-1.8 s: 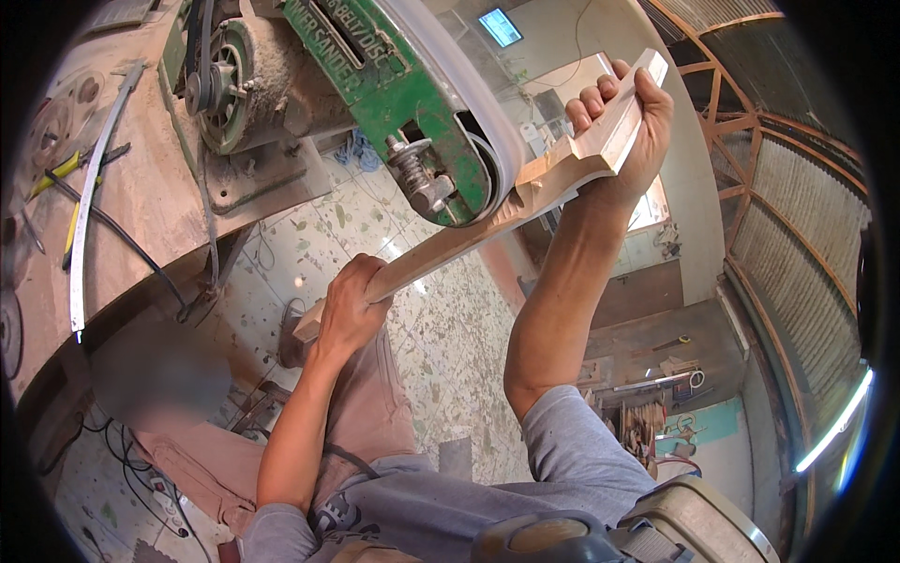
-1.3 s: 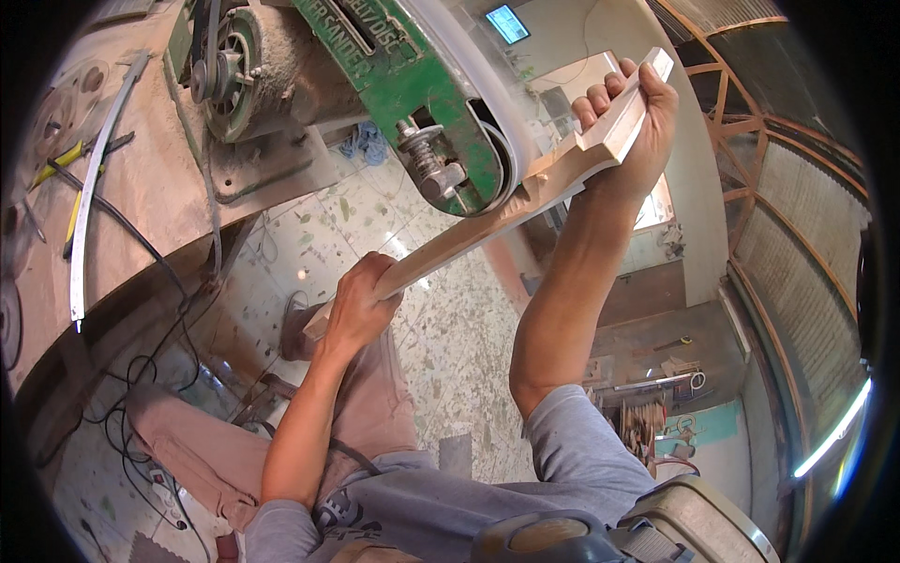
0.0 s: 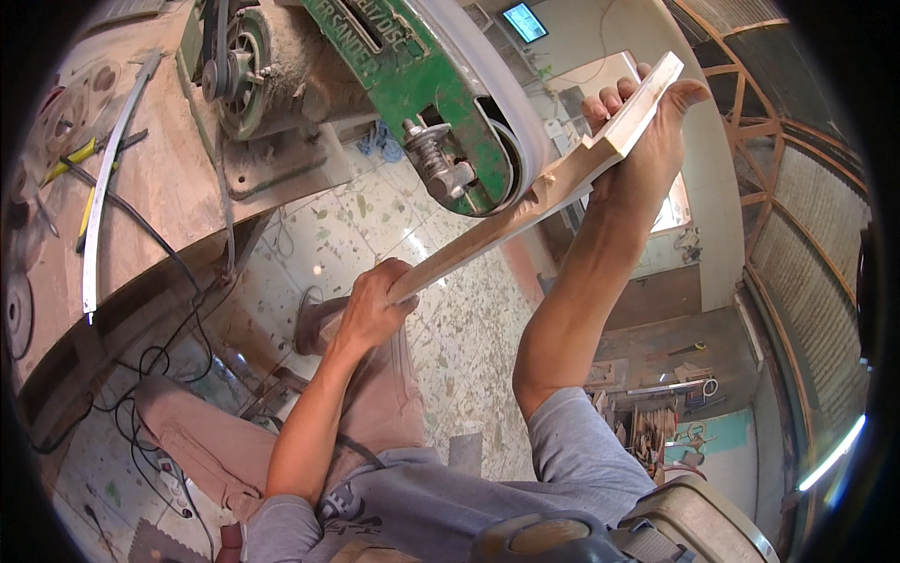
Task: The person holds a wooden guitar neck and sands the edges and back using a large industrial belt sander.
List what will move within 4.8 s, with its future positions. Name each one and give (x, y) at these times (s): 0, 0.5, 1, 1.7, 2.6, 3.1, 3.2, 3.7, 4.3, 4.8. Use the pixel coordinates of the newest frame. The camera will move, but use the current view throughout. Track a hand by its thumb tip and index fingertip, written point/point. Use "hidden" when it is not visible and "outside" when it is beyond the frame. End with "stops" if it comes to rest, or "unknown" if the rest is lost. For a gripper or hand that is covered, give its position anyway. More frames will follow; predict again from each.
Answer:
wooden guitar neck: (495, 229) (499, 224) (508, 219) (511, 232) (512, 241) (518, 230) (515, 239) (494, 230) stops
left hand: (412, 300)/(411, 278) (412, 295)/(412, 273) (423, 301)/(423, 283) (431, 322)/(439, 299) (431, 343)/(445, 310) (426, 317)/(426, 296) (408, 307)/(408, 288) (390, 297)/(391, 274) (398, 293)/(399, 275) (406, 293)/(405, 273)
right hand: (707, 98)/(634, 72) (693, 80)/(645, 71) (695, 76)/(648, 67) (687, 75)/(664, 86) (670, 84)/(676, 109) (680, 95)/(652, 77) (695, 106)/(652, 66) (685, 76)/(636, 35) (681, 71)/(644, 47) (677, 71)/(645, 54)

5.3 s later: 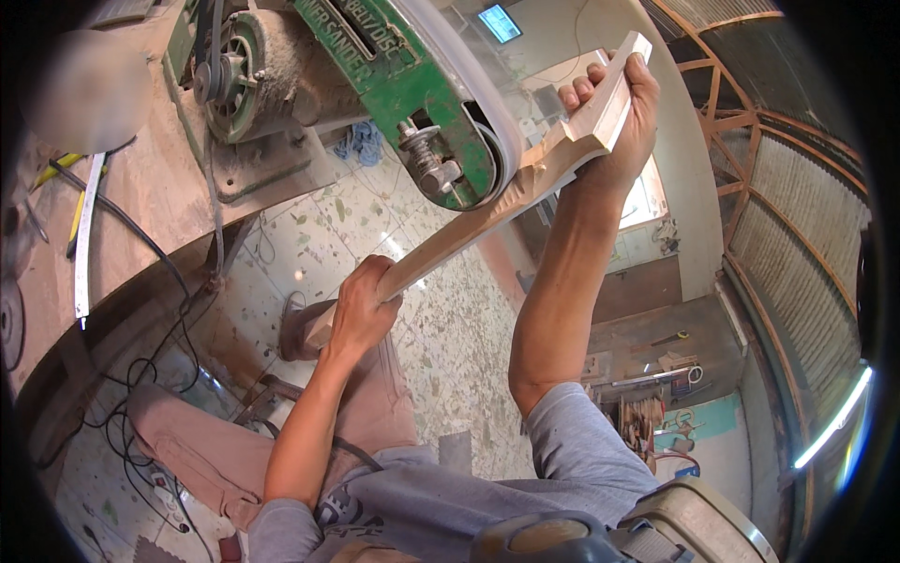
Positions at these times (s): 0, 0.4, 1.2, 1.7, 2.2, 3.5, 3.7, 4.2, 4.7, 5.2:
wooden guitar neck: (478, 222) (479, 221) (485, 217) (485, 217) (487, 218) (490, 232) (492, 233) (523, 253) (583, 325) (628, 287)
left hand: (393, 291)/(394, 273) (398, 293)/(396, 276) (411, 299)/(406, 280) (415, 304)/(409, 283) (419, 307)/(414, 289) (426, 338)/(442, 312) (424, 342)/(441, 312) (469, 312)/(443, 285) (539, 301)/(604, 279) (501, 333)/(481, 301)
right hand: (644, 67)/(615, 64) (641, 61)/(612, 62) (632, 50)/(607, 57) (644, 44)/(596, 64) (645, 60)/(597, 59) (619, 60)/(643, 90) (617, 59)/(647, 93) (596, 212)/(578, 199) (570, 312)/(565, 309) (669, 298)/(680, 287)

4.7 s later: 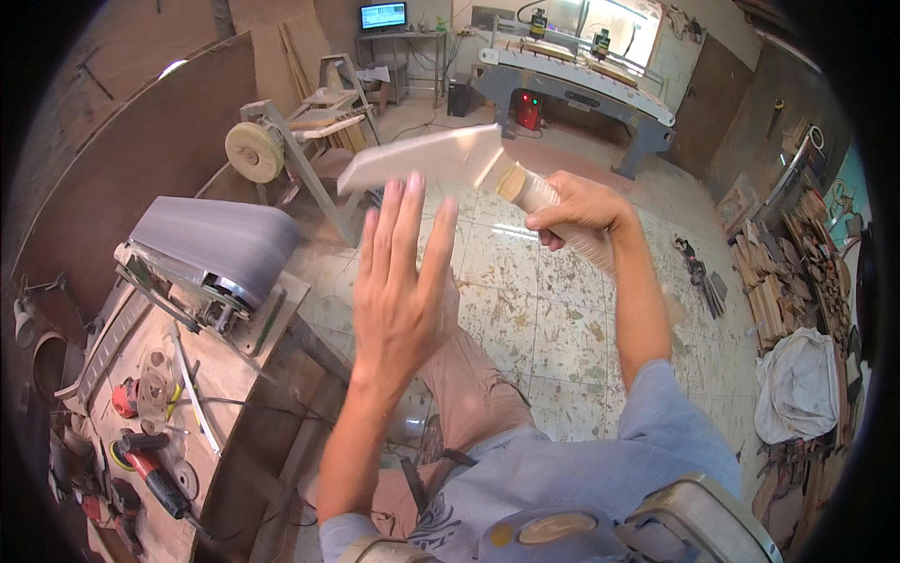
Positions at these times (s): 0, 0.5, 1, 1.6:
wooden guitar neck: (570, 222) (507, 170) (329, 144) (250, 171)
left hand: (437, 270)/(449, 204) (458, 310)/(428, 294) (402, 301)/(357, 293) (368, 286)/(352, 283)
right hand: (534, 227)/(540, 222) (521, 143)/(531, 110) (336, 18)/(266, 63) (180, 80)/(190, 112)

